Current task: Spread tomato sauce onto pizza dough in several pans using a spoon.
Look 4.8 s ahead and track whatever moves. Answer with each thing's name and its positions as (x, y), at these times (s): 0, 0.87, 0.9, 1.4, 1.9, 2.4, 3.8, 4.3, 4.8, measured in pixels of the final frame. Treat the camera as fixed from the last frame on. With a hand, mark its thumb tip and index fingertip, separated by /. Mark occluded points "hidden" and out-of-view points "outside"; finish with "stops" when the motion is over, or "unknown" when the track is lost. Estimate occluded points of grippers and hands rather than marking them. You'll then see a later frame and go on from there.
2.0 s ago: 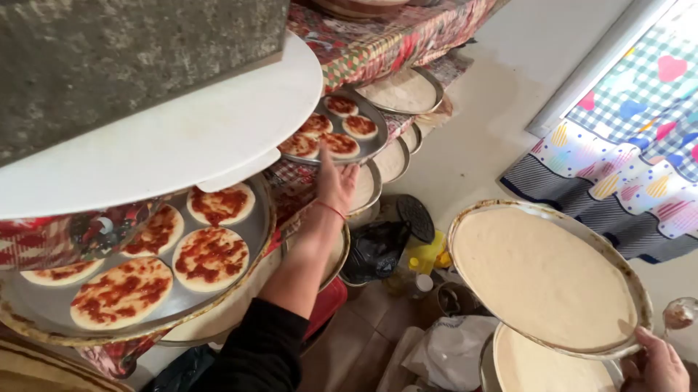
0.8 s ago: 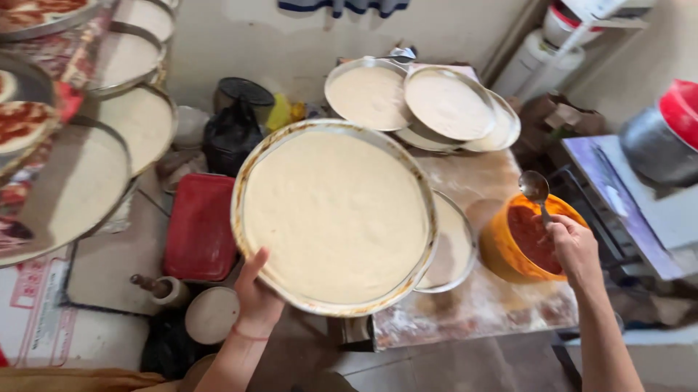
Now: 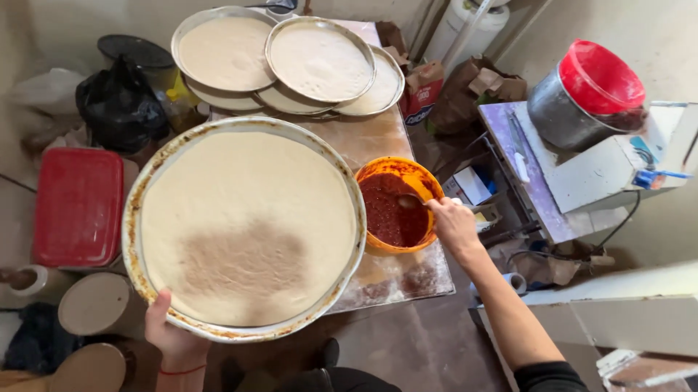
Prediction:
large round pizza pan with browned rim: (244, 229) (299, 212) (304, 213) (381, 242) (386, 246) (398, 242) (410, 219) (421, 231) (412, 223)
metal spoon: (418, 203) (442, 207) (443, 205) (390, 176) (405, 173) (374, 198) (386, 180) (370, 178) (368, 245)
left hand: (163, 288)/(183, 253) (238, 246)/(246, 227) (246, 243)/(253, 225) (304, 255)/(323, 240) (306, 257)/(328, 241) (308, 239)/(344, 230) (302, 174)/(348, 175) (314, 170)/(360, 176) (307, 159)/(356, 168)
right hand: (438, 219)/(429, 203) (464, 221)/(457, 211) (468, 220)/(461, 210) (430, 196)/(409, 183) (435, 191)/(425, 175) (408, 215)/(391, 204) (428, 184)/(413, 172) (407, 195)/(387, 183) (418, 233)/(393, 221)

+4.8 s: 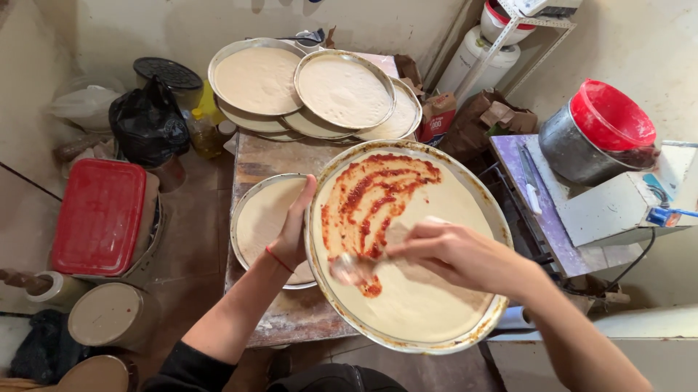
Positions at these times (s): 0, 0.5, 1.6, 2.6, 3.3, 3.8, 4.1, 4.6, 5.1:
large round pizza pan with browned rim: (408, 246) (418, 256) (267, 188) (310, 216) (348, 261) (359, 277) (340, 243) (348, 242) (329, 206)
metal spoon: (361, 265) (355, 232) (438, 222) (447, 241) (431, 217) (396, 180) (430, 231) (412, 185) (390, 268)
left hand: (309, 177)/(357, 188) (324, 176)/(368, 188) (164, 201)/(207, 170) (218, 227)/(252, 206) (230, 239)/(287, 225) (242, 248)/(295, 242) (225, 239)/(273, 221) (238, 237)/(281, 219) (246, 240)/(268, 221)
right hand: (410, 256)/(386, 243) (395, 242)/(378, 232) (467, 227)/(449, 220) (479, 252)/(469, 241) (472, 219)/(458, 209) (436, 180)/(413, 168) (478, 240)/(456, 228) (455, 205)/(439, 181) (433, 291)/(416, 270)

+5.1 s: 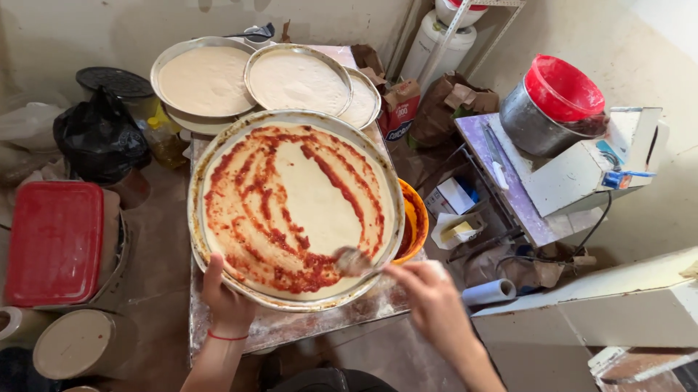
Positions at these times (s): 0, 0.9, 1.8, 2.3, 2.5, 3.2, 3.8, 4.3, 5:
large round pizza pan with browned rim: (296, 210) (303, 234) (309, 249) (320, 249) (327, 256) (234, 238) (279, 232) (310, 242) (270, 246)
metal spoon: (363, 265) (353, 181) (343, 189) (341, 220) (345, 181) (390, 227) (385, 221) (352, 284) (313, 289)
left hand: (211, 258)/(234, 235) (207, 264)/(236, 239) (194, 262)/(239, 235) (207, 256)/(251, 237) (215, 259)/(257, 243) (133, 277)/(166, 242) (175, 257)/(214, 230) (197, 253)/(243, 230) (141, 290)/(190, 251)
right hand: (407, 281)/(389, 263) (389, 201)/(373, 186) (383, 203)/(367, 184) (373, 225)/(357, 212) (380, 205)/(363, 185) (408, 228)/(399, 226) (418, 228)/(403, 215) (386, 263)/(371, 261) (343, 265)/(319, 268)

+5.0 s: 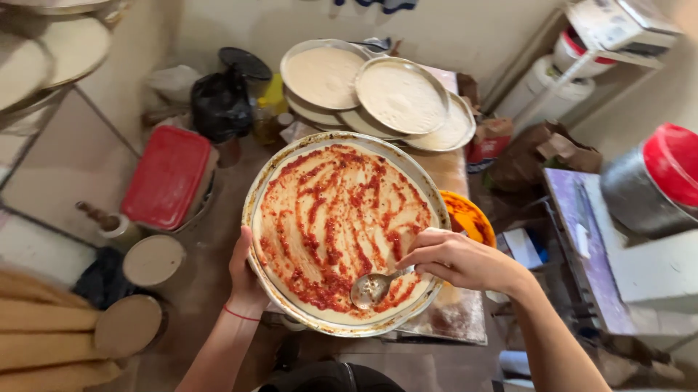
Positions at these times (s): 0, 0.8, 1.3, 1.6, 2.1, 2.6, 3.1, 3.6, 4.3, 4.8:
large round pizza pan with browned rim: (346, 233) (210, 246) (114, 230) (115, 165) outside outside outside stops
metal spoon: (381, 283) (216, 178) (116, 165) (120, 125) (243, 7) (239, 3) (248, 22) (369, 129) (333, 89) (384, 162)
dented round metal pan of dough: hidden hidden hidden outside outside outside outside outside outside (265, 85)
left hand: (242, 229)/(282, 213) (70, 311)/(117, 265) outside/(5, 248) outside/(35, 207) (7, 41)/(21, 25) (13, 4)/outside outside outside (231, 13)/(230, 14) (226, 137)/(249, 138)
right hand: (415, 271)/(392, 266) (266, 190)/(241, 172) (163, 175)/(147, 161) (184, 135)/(169, 117) (278, 41)/(277, 25) (271, 24)/(268, 9) (276, 40)/(274, 30) (387, 147)/(387, 137) (350, 115)/(352, 103) (392, 195)/(401, 180)

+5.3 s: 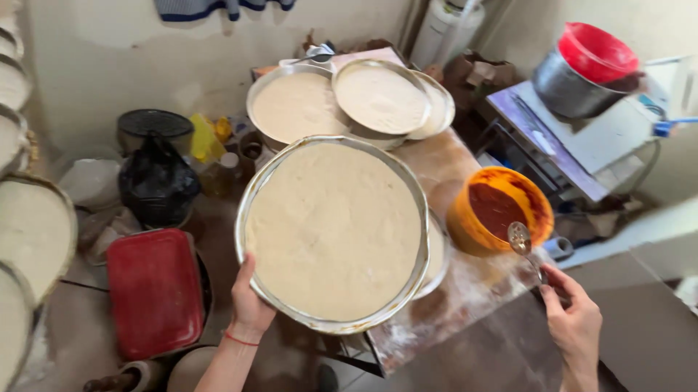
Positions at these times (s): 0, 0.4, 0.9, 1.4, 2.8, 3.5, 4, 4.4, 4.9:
metal spoon: (526, 248) (535, 222) hidden hidden (581, 237) stops
dented round metal pan of dough: (333, 233) (407, 266) (490, 258) (543, 249) (500, 259) (497, 257) (487, 259) (510, 243) (539, 238)
left hand: (249, 254)/(275, 237) (311, 272)/(338, 253) (385, 276)/(403, 253) (409, 214)/(441, 214) (423, 282)/(421, 262) (414, 276)/(413, 260) (404, 282)/(403, 263) (418, 264)/(421, 248) (436, 253)/(446, 234)
right hand: (546, 285)/(548, 266) (556, 239)/(552, 226) (505, 221)/(506, 217) (563, 201)/(536, 199) (524, 208)/(525, 205) (550, 196)/(529, 192) (566, 202)/(541, 188) (543, 260)/(525, 217) (535, 306)/(499, 243)

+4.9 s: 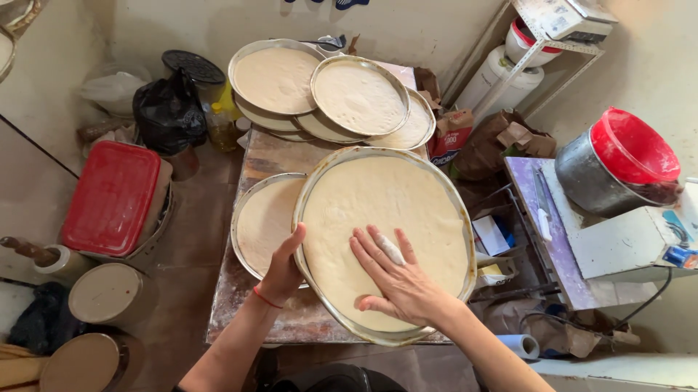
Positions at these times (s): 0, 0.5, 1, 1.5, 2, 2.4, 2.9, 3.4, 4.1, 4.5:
dented round metal pan of dough: (384, 244) (391, 256) (386, 265) (360, 250) (366, 235) (377, 231) (374, 195) (349, 225) (351, 217) (356, 218)
left hand: (300, 223)/(332, 220) (308, 237)/(339, 233) (308, 256)/(332, 252) (285, 260)/(302, 249) (291, 250)/(307, 241) (303, 241)/(323, 234) (322, 265)/(333, 245) (280, 253)/(293, 236) (290, 255)/(301, 237) (291, 252)/(307, 241)
right hand: (356, 310)/(356, 238) (360, 252)/(365, 194) (370, 236)/(379, 186) (393, 231)/(407, 188) (386, 266)/(386, 226) (369, 298)/(354, 259) (454, 252)/(456, 232) (447, 252)/(454, 238) (431, 256)/(437, 257) (458, 261)/(443, 248)

